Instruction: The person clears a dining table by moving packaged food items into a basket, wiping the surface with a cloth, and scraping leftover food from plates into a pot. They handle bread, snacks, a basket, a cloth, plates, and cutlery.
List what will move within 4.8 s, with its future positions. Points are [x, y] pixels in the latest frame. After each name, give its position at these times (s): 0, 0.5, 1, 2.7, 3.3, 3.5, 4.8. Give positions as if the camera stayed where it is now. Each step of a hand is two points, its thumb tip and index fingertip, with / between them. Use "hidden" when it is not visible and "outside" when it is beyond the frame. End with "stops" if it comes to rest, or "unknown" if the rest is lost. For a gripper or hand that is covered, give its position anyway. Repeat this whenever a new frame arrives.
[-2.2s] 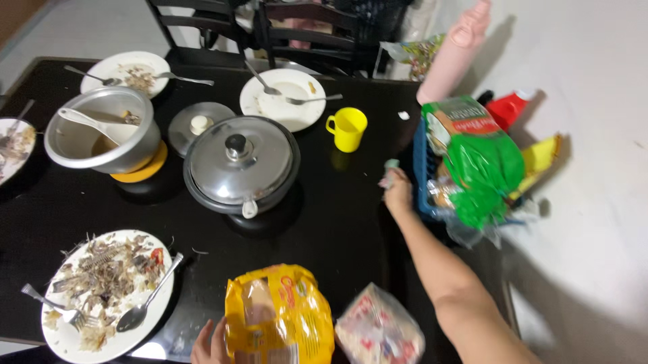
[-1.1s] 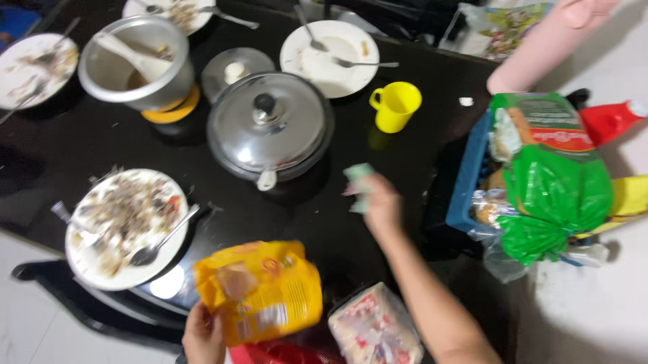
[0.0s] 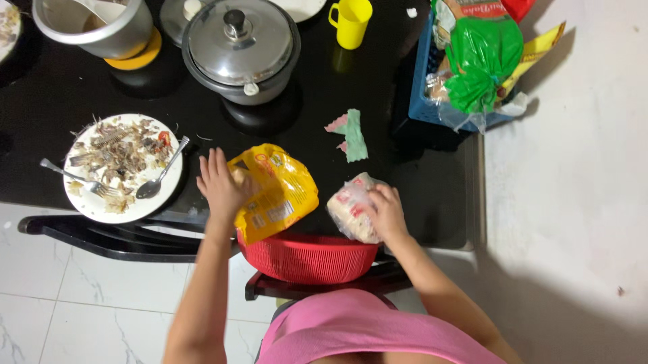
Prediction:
green and pink cloth: [351, 134] [351, 134] [351, 134] [294, 172] [269, 153] [228, 164] [259, 125]
yellow snack package: [271, 190] [277, 204] [229, 258] [249, 254] [249, 259] [249, 261] [279, 239]
clear bag of bread with red label: [355, 207] [440, 184] [456, 162] stops
left hand: [248, 175]/[219, 149] [230, 195]/[232, 185] [202, 278]/[210, 265] [239, 256]/[219, 226] [230, 273]/[226, 241] [226, 274]/[226, 241] [281, 238]/[288, 216]
right hand: [356, 208]/[363, 196] [457, 172]/[463, 169] [407, 153]/[410, 143] [305, 185]/[294, 171] [283, 162]/[278, 144] [253, 167]/[241, 147] [275, 127]/[265, 118]

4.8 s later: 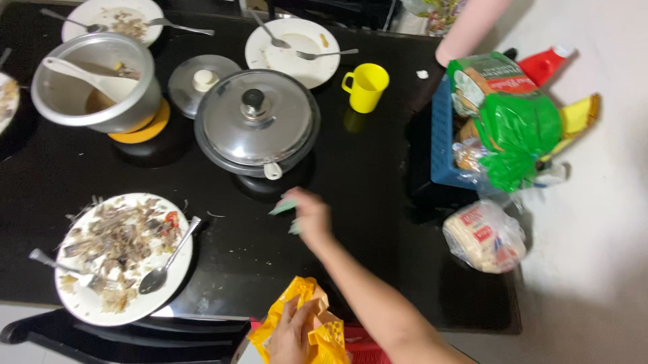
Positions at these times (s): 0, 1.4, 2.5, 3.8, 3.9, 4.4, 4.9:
green and pink cloth: [288, 209] [278, 199] stops
yellow snack package: [304, 326] [343, 265] stops
large metal lid with black knob: [257, 115] [250, 105] [265, 112] [269, 101] stops
metal spoon: [169, 262] [169, 262] [169, 262] [169, 262] [169, 262] [192, 234] [144, 245]
white rice paddle: [272, 171] [272, 157] hidden hidden hidden hidden hidden
left hand: [308, 325]/[314, 300] [286, 158]/[293, 163] [239, 198]/[233, 192] [197, 326]/[192, 315] [164, 335]/[160, 325] [39, 312]/[37, 301] [47, 218]/[50, 220]
right hand: [299, 204]/[290, 197] [244, 91]/[247, 78] [248, 101]/[253, 89] [253, 275]/[250, 266] [243, 252]/[240, 244] [215, 206]/[220, 200] [187, 240]/[192, 236]

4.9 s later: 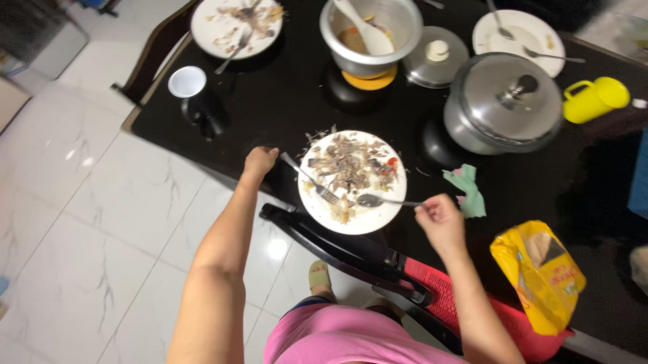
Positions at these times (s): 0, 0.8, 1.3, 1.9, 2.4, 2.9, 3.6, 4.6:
small metal lid with white knob: [434, 56] [434, 56] [434, 56] [434, 56] [434, 56] [431, 62] outside [383, 2]
white plastic ladle: [367, 30] [367, 30] [367, 30] [367, 30] [367, 30] [367, 30] [364, 50] [359, 49]
metal fork: [313, 182] [314, 185] [318, 193] [313, 191] [335, 184] stops
metal spoon: [389, 201] [385, 211] [335, 201] [368, 197] [373, 193] stops
left hand: [276, 150]/[272, 151] [282, 158]/[282, 159] [295, 188]/[292, 190] [281, 190]/[279, 191] [293, 180]/[283, 166] [315, 95]/[319, 81] [342, 38]/[340, 30] [337, 64]/[325, 81]
right hand: [417, 208]/[423, 206] [409, 225]/[413, 228] [356, 225]/[361, 225] [382, 219]/[387, 220] [422, 133]/[421, 133] [421, 55]/[424, 47] outside [378, 9]/outside

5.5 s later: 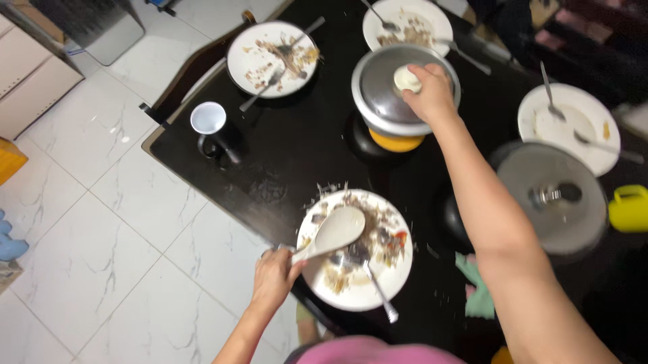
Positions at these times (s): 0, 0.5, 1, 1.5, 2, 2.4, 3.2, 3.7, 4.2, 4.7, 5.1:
small metal lid with white knob: [405, 84] [402, 124] stops
white plastic ladle: [334, 233] [348, 268] [343, 271] [344, 277] [341, 263] [330, 235] [340, 234] [337, 232] [316, 212] [262, 239] [270, 242]
metal fork: [329, 257] hidden hidden hidden [330, 281] [339, 254] [347, 232] [346, 231] [323, 216] [278, 242] [288, 246]
metal spoon: [372, 276] [372, 276] [372, 276] [372, 276] [372, 301] [375, 296] [348, 311] [354, 283] [349, 278] [334, 265] [335, 258]
left hand: [305, 263]/[291, 259] [310, 280]/[303, 262] [307, 280]/[286, 249] [304, 295]/[292, 249] [301, 281]/[310, 264] [310, 268]/[310, 270] [321, 268]/[328, 267] [317, 271]/[323, 271] [303, 257]/[307, 257] [269, 281]/[261, 284] [275, 292]/[257, 292]
right hand: [405, 97]/[410, 71] [436, 302]/[438, 293] [419, 273]/[424, 267] [401, 307]/[399, 302] [383, 324]/[399, 312] [394, 325]/[398, 317] [377, 329]/[380, 324] [378, 304]/[382, 298] [367, 298]/[370, 293] [348, 290]/[350, 288] [347, 282]/[349, 279]

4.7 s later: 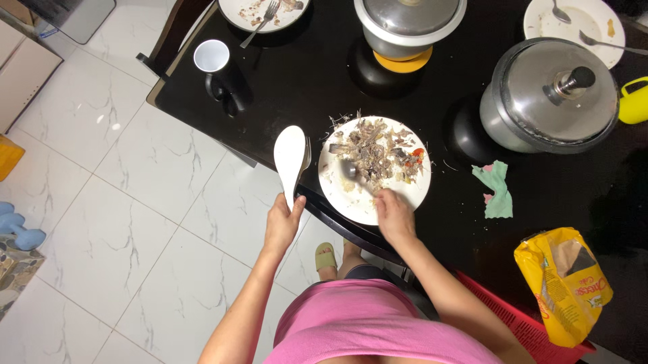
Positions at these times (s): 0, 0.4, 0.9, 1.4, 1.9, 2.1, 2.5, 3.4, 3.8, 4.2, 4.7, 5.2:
white plastic ladle: [290, 160] [297, 164] [297, 164] [300, 175] [327, 187] [334, 186] [319, 173] [334, 152] [338, 150] [341, 151] [359, 186] [367, 186]
metal fork: [305, 162] [314, 166] [316, 166] [318, 177] [339, 200] [340, 203] [330, 185] [345, 164] [350, 162] [352, 163] [359, 200] [361, 200]
metal spoon: [358, 179] [359, 172] [350, 190] [372, 191] [390, 155] [375, 124] [372, 137] [405, 132] [410, 129] [418, 142] [430, 122] [432, 131]
left hand: [303, 196]/[296, 203] [310, 207]/[293, 211] [312, 211]/[295, 212] [311, 222]/[294, 223] [311, 223]/[293, 222] [308, 219]/[296, 215] [305, 210]/[292, 209] [329, 187]/[317, 190] [330, 186]/[319, 188] [331, 189]/[319, 189] [323, 205]/[318, 199] [327, 198]/[325, 193]
right hand: [374, 201]/[376, 200] [372, 193]/[374, 191] [375, 205]/[376, 205] [394, 212]/[396, 208] [417, 172]/[417, 166] [400, 138]/[397, 137] [399, 140]/[396, 141] [429, 132]/[424, 135] [428, 127]/[422, 130] [442, 140]/[437, 141] [452, 137]/[448, 139] [456, 146]/[451, 146]

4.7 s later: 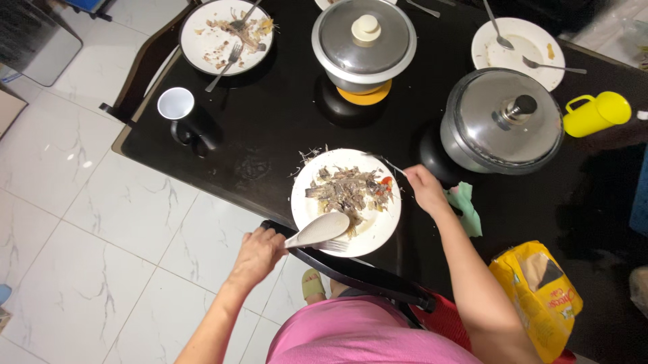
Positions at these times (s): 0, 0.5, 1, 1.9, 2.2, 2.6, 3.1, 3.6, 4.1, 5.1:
white plastic ladle: [321, 230] [329, 230] [326, 224] [292, 190] [295, 193] [291, 191] [290, 193] [289, 194] [285, 197] [305, 202]
metal fork: [322, 245] [324, 245] [323, 240] [306, 202] [310, 204] [308, 204] [307, 203] [307, 203] [305, 202] [325, 202]
metal spoon: [386, 162] [388, 170] [399, 179] [400, 211] [403, 203] [404, 208] [403, 199] [388, 223] [392, 222] [354, 195]
left hand: [286, 252]/[281, 247] [289, 245]/[287, 240] [287, 244]/[285, 240] [289, 230]/[278, 231] [289, 233]/[279, 230] [288, 233]/[279, 231] [287, 234]/[279, 234] [288, 235]/[280, 234] [287, 237]/[280, 237] [337, 238]/[332, 238]
right hand: [409, 174]/[405, 175] [413, 183]/[409, 182] [420, 195]/[417, 195] [415, 232]/[413, 230] [419, 230]/[418, 228] [418, 234]/[418, 231] [418, 223]/[417, 222] [403, 243]/[402, 241] [419, 229]/[415, 230] [365, 221]/[362, 216]

